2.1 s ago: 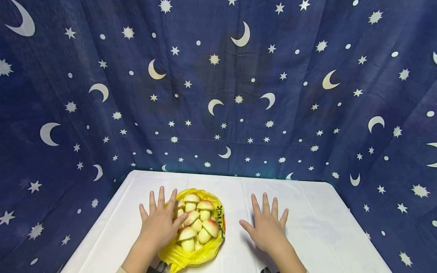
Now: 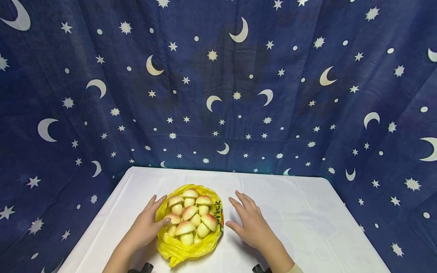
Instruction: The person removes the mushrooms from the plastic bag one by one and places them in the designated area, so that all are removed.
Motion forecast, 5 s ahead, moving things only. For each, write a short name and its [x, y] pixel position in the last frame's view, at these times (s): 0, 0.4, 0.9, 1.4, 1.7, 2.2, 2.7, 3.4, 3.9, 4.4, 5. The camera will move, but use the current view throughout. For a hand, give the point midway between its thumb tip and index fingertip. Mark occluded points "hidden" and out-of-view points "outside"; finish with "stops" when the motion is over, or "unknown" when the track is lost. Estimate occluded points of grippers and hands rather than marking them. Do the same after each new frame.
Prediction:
toy mushroom with reddish cap: [206, 225] [206, 225] [206, 225] [206, 225] [206, 225] [206, 225] [205, 225] [205, 224] [206, 224] [208, 221] [211, 216]
left hand: [170, 208] [168, 214] [167, 215] stops
right hand: [229, 212] [224, 213] [219, 214] [211, 216] [210, 216] [209, 219] [208, 222] [208, 220] [209, 220] [211, 218] [214, 213]

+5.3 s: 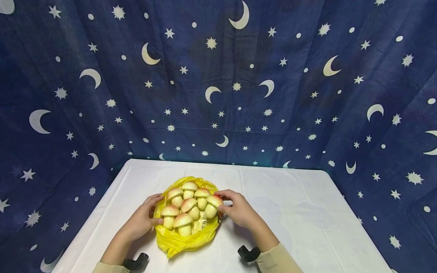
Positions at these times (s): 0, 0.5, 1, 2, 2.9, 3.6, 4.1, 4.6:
toy mushroom with reddish cap: [212, 206] [218, 200] [225, 193] [236, 191] [243, 190] [244, 189] [245, 190] [247, 190]
right hand: [216, 202] [222, 196] [229, 190] [240, 187] [247, 185] [248, 184] [251, 183] [254, 183]

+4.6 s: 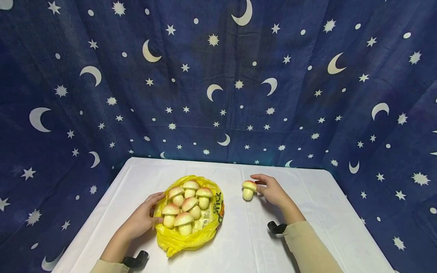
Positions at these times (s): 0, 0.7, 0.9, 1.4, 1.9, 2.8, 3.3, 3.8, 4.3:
right hand: [256, 183] [257, 181] [257, 180] [252, 179] [244, 180] [228, 187] [221, 190] [217, 191] [213, 192]

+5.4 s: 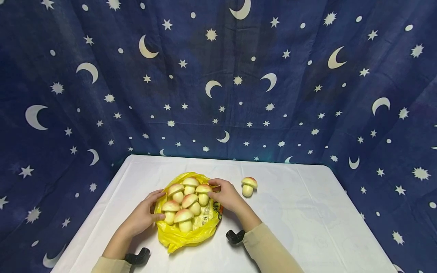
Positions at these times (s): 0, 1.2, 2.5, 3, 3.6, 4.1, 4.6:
toy mushroom with reddish cap: [203, 194] [203, 196] [206, 196] [209, 196] [212, 193] [217, 191] [224, 190]
right hand: [208, 189] [204, 191] [207, 191] [209, 190] [213, 189] [219, 187] [226, 186]

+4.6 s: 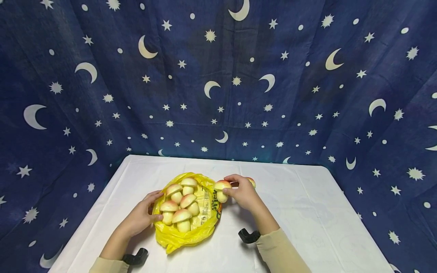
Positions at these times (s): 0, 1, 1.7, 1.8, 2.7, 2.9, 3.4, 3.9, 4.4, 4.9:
toy mushroom with reddish cap: [223, 190] [238, 186] [252, 187] [254, 187] [264, 190] stops
right hand: [224, 186] [243, 180] [257, 183] [259, 183] [268, 185] stops

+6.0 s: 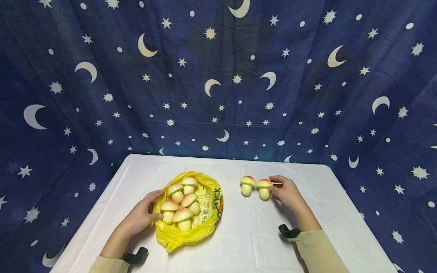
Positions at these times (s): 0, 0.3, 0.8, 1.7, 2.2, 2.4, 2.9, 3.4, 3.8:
right hand: [271, 184] [273, 184] [273, 181] [265, 175] [256, 176] [251, 176] [240, 177] [229, 180] [219, 184]

